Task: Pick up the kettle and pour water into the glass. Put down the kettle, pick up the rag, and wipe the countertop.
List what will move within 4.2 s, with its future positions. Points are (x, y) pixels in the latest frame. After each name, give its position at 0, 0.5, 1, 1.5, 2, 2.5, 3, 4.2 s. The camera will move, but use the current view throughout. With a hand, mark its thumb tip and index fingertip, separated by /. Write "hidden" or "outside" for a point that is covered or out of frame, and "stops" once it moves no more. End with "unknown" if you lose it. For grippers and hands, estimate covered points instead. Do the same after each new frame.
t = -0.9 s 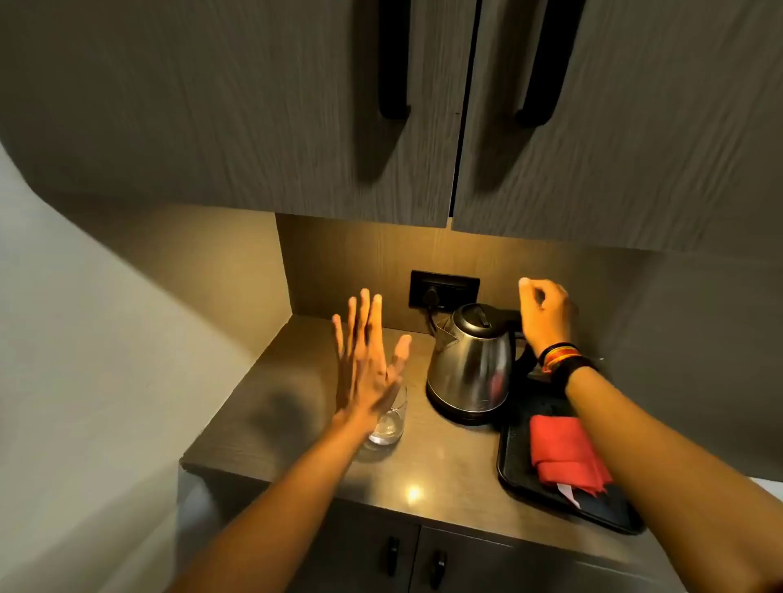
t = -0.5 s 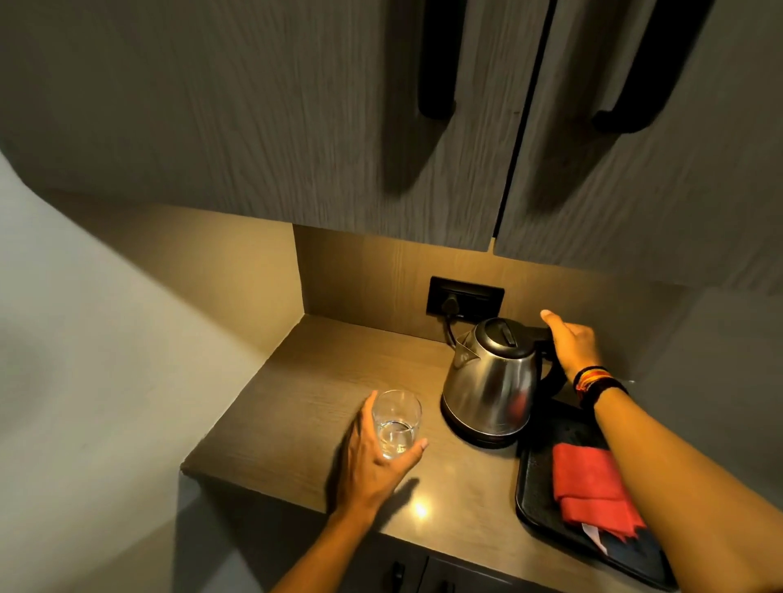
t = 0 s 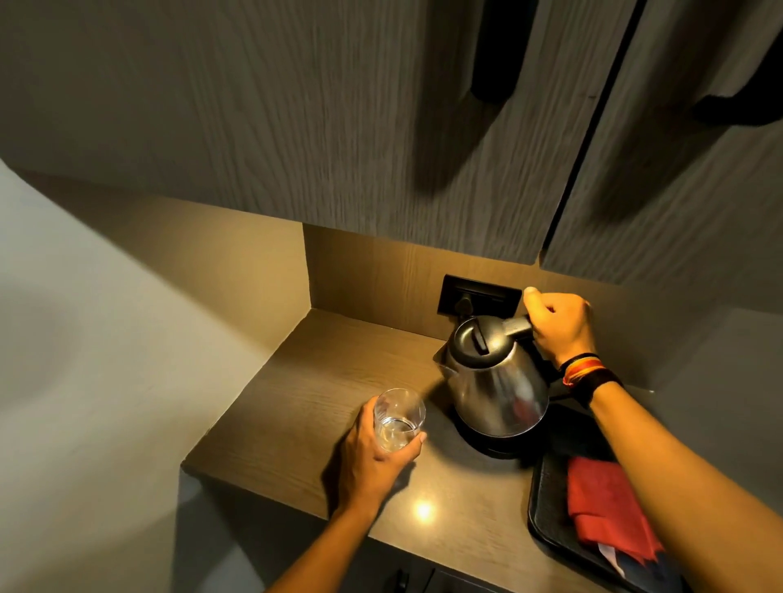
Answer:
stainless steel electric kettle: (497, 380) (479, 390) (483, 373) (481, 368) (483, 370) (482, 374) (496, 377) (499, 391)
clear drinking glass: (399, 421) (393, 421) (390, 423) (384, 423) (384, 423) (385, 421) stops
left hand: (424, 438)/(378, 397) (421, 437)/(375, 393) (419, 436)/(378, 397) (415, 436)/(376, 396) (415, 435)/(376, 397) (416, 431)/(367, 393) stops
right hand: (529, 288)/(553, 321) (456, 303)/(488, 327) (444, 292)/(481, 309) (438, 287)/(475, 301) (440, 290)/(477, 304) (465, 284)/(497, 308) (557, 297)/(566, 329) (574, 324)/(560, 350)

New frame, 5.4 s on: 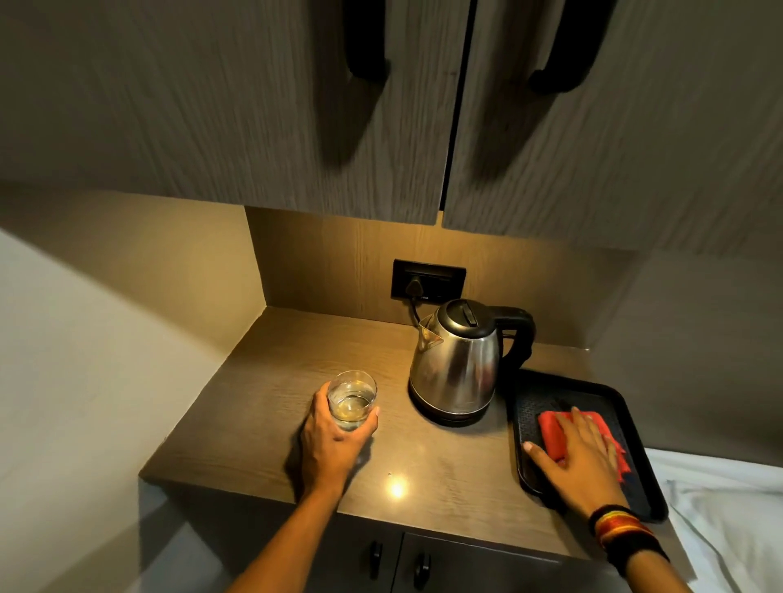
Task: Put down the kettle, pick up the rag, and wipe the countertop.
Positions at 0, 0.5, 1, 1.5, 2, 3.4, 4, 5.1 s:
clear drinking glass: (351, 400) (351, 397) (319, 378) (295, 371) (268, 365) (274, 367) (333, 378) (360, 394)
red folded rag: (580, 441) (595, 422) (441, 486) (409, 441) (320, 393) (320, 397) (405, 502) (589, 429)
left hand: (379, 413)/(331, 385) (380, 412)/(338, 383) (350, 393)/(303, 361) (330, 387)/(282, 353) (299, 384)/(257, 347) (304, 386)/(262, 351) (363, 393)/(321, 361) (395, 403)/(339, 360)
right hand: (526, 446)/(556, 413) (593, 414)/(598, 420) (442, 517)/(427, 462) (371, 462)/(397, 434) (302, 433)/(301, 393) (298, 445)/(304, 406) (393, 585)/(382, 506) (552, 429)/(576, 395)

